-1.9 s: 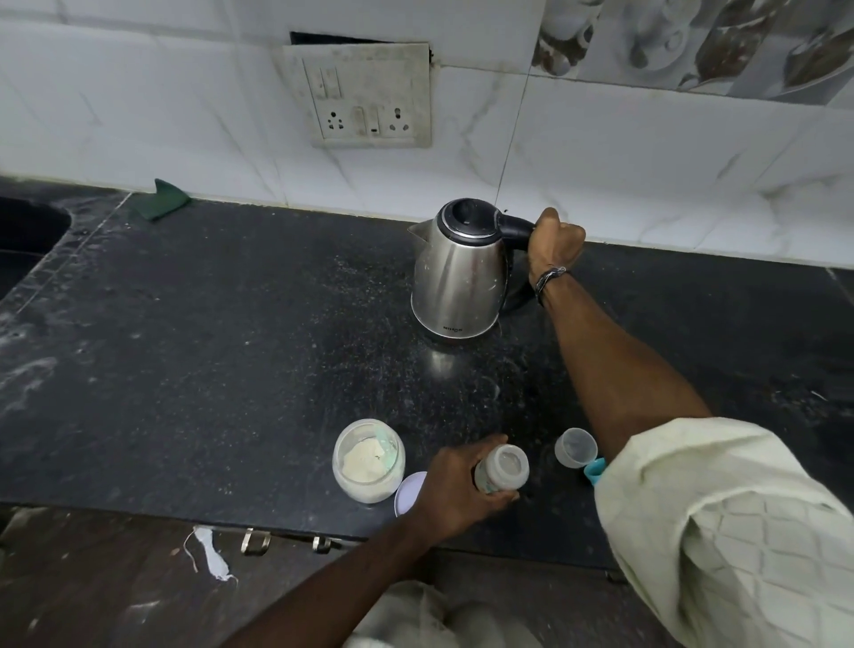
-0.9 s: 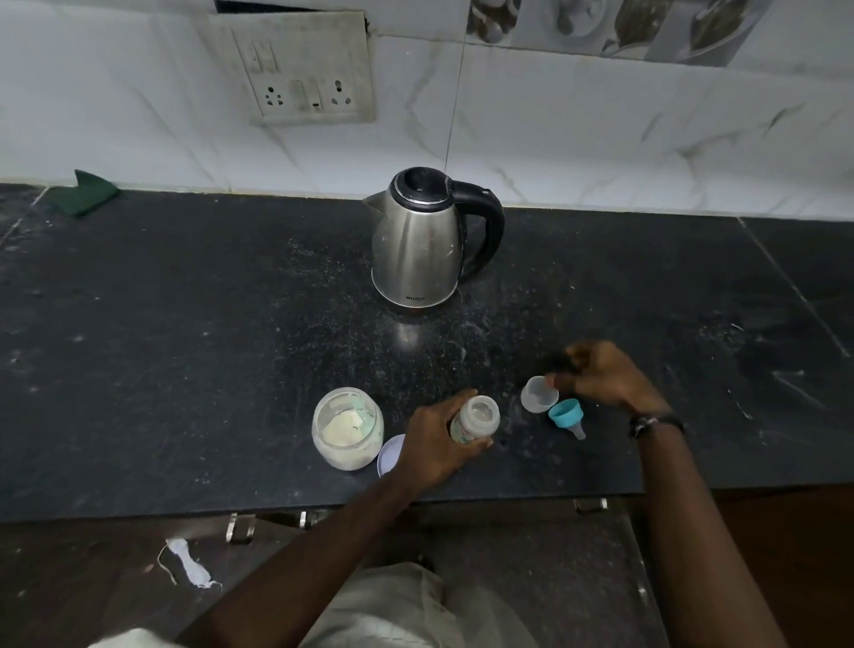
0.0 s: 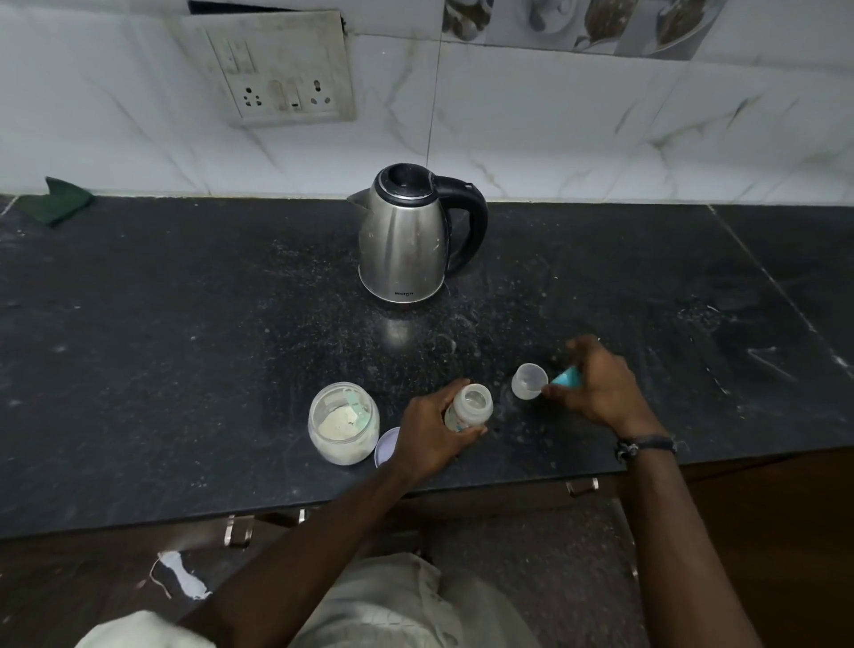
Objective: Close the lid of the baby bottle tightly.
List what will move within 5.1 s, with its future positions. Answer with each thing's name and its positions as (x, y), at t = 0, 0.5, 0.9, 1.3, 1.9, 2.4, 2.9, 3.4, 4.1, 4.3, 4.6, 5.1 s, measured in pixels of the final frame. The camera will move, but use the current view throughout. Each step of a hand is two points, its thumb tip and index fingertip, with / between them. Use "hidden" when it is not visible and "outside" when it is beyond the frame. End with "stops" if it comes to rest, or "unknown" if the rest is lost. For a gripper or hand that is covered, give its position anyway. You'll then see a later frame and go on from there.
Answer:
blue bottle ring with nipple: (568, 379) (478, 399) (472, 397) (472, 397) (470, 393) (472, 395) stops
right hand: (543, 395)/(568, 350) (481, 412)/(467, 379) (478, 408)/(469, 375) (474, 407)/(466, 380) (448, 400)/(492, 379) (457, 401)/(487, 377) (459, 413)/(470, 382) (457, 398)/(490, 395) (456, 402)/(488, 395) (469, 404)/(487, 398) (526, 385)/(547, 364) (512, 389)/(527, 362)

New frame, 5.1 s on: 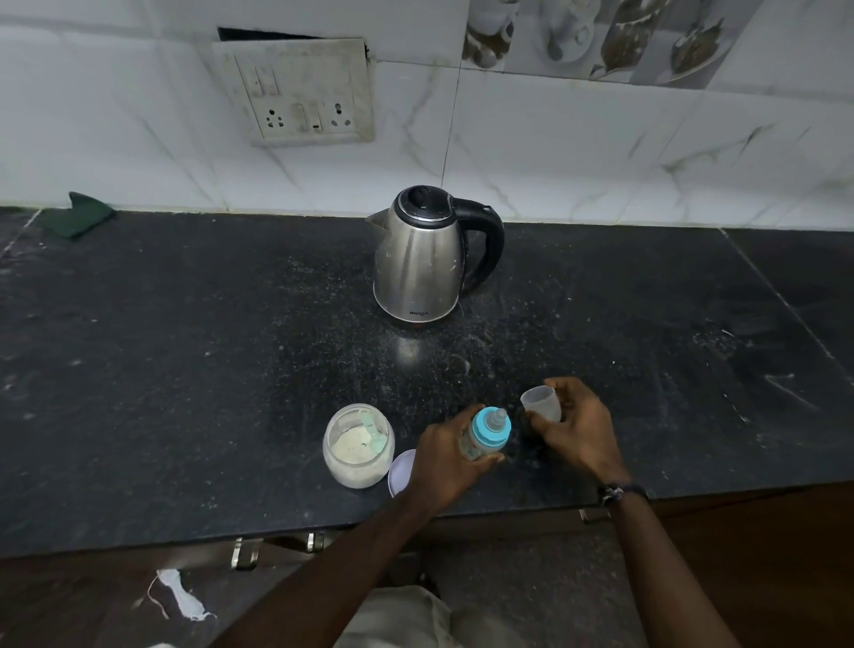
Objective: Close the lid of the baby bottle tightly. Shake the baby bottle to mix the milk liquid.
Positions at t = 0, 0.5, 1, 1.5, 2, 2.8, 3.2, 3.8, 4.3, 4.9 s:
clear baby bottle: (478, 441) (476, 442) (475, 441) (476, 441) (476, 443) (480, 447) (485, 448) (488, 412) (479, 411) (481, 413)
blue bottle ring with nipple: (492, 425) (491, 428) (490, 428) (489, 429) (489, 429) (489, 433) (493, 433) (506, 379) (493, 380) (490, 382)
clear plastic bottle cap: (540, 405) (508, 396) (495, 417) (496, 415) (495, 416) (495, 421) (497, 418) (513, 361) (494, 360) (489, 362)
left hand: (501, 451)/(488, 408) (503, 451)/(486, 409) (503, 448)/(486, 407) (503, 448)/(486, 407) (505, 444)/(490, 406) (491, 465)/(467, 395) (476, 405)/(451, 337) (296, 407)/(283, 390) (304, 408)/(283, 390) (303, 411)/(283, 389)
right hand: (528, 413)/(544, 386) (504, 416)/(507, 369) (491, 442)/(484, 395) (489, 437)/(491, 397) (480, 433)/(508, 420) (472, 456)/(493, 410) (468, 452)/(484, 420) (482, 403)/(496, 383) (466, 396)/(485, 379) (464, 408)/(483, 387)

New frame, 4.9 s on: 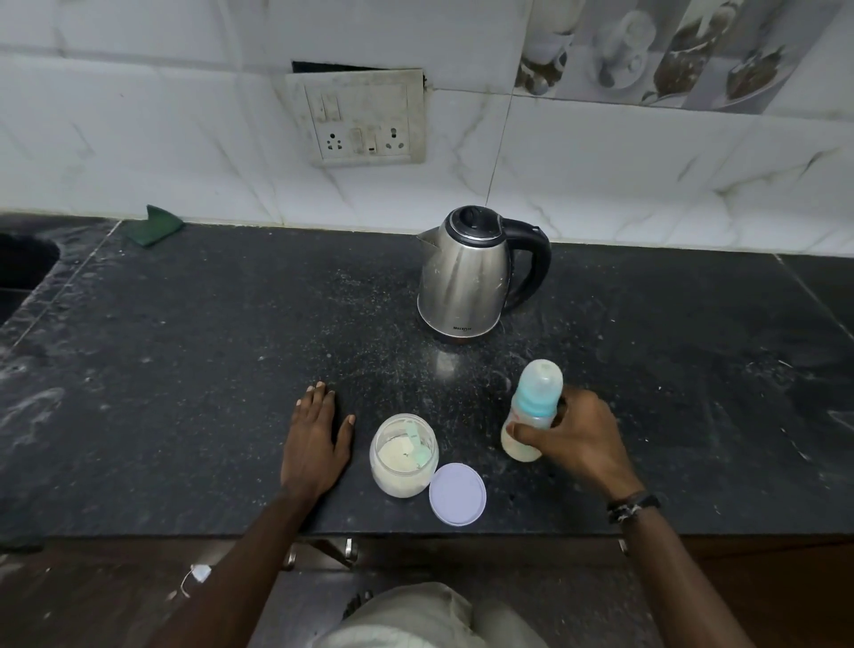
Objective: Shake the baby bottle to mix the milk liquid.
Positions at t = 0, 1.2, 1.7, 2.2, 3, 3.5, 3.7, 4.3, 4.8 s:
clear baby bottle: (527, 430) (514, 427) (511, 425) (520, 438) (517, 440) (520, 438) (522, 440) (517, 434) (506, 422)
blue bottle ring with nipple: (536, 399) (523, 388) (529, 385) (523, 397) (522, 395) (526, 396) (527, 397) (526, 392) (530, 380)
clear plastic bottle cap: (542, 379) (526, 367) (538, 365) (524, 375) (524, 374) (529, 375) (528, 376) (530, 372) (539, 361)
right hand: (510, 424)/(529, 405) (496, 413)/(514, 397) (498, 418)/(517, 402) (500, 425)/(519, 404) (497, 425)/(517, 410) (500, 425)/(519, 409) (500, 426)/(519, 411) (499, 419)/(514, 403) (500, 410)/(512, 399)

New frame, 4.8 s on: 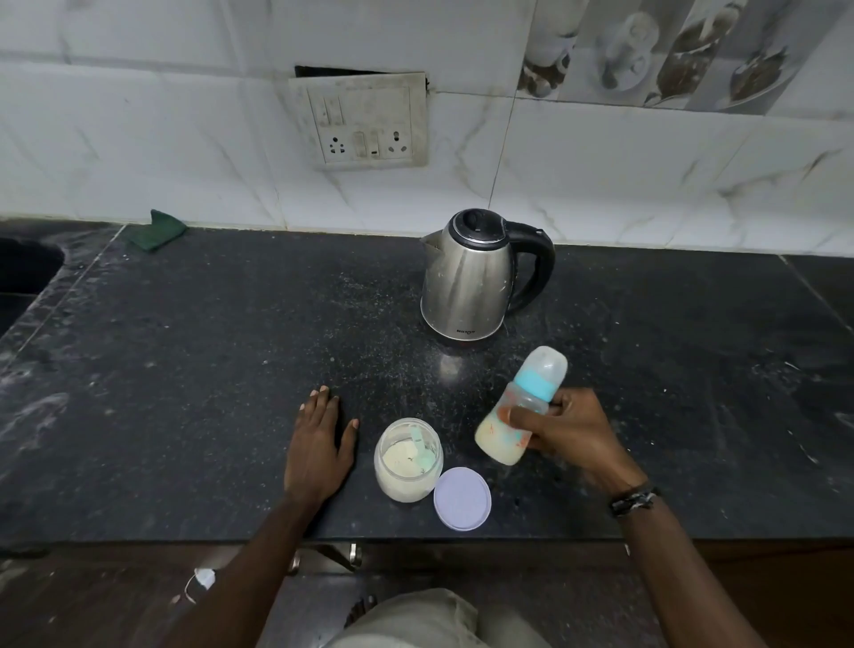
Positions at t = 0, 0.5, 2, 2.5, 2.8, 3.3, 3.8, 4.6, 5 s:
clear baby bottle: (511, 426) (510, 414) (513, 420) (516, 431) (508, 426) (513, 419) (526, 430) (529, 429) (530, 419)
right hand: (506, 414)/(517, 403) (503, 395)/(516, 389) (500, 412)/(520, 407) (496, 408)/(514, 402) (496, 424)/(511, 409) (502, 419)/(519, 405) (504, 418)/(530, 403) (506, 410)/(528, 400) (511, 409)/(533, 396)

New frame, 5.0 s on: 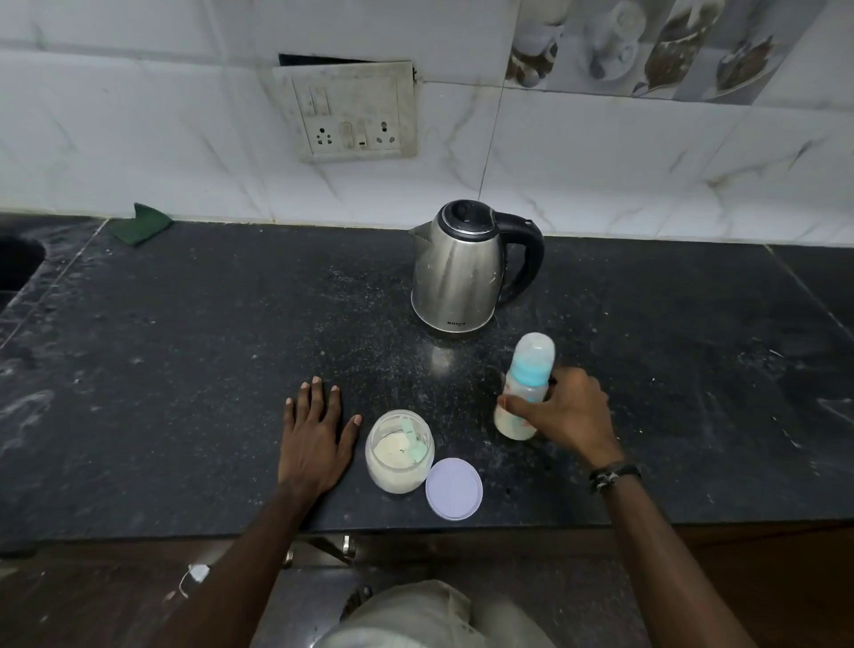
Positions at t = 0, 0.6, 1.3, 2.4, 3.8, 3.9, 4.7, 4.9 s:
clear baby bottle: (520, 409) (510, 413) (505, 411) (504, 421) (514, 416) (517, 408) (531, 412) (527, 408)
right hand: (501, 399)/(523, 387) (498, 418)/(513, 396) (500, 419)/(513, 398) (493, 415)/(508, 401) (502, 405)/(517, 398) (506, 401)/(520, 391) (507, 402)/(528, 390) (509, 404)/(530, 390)

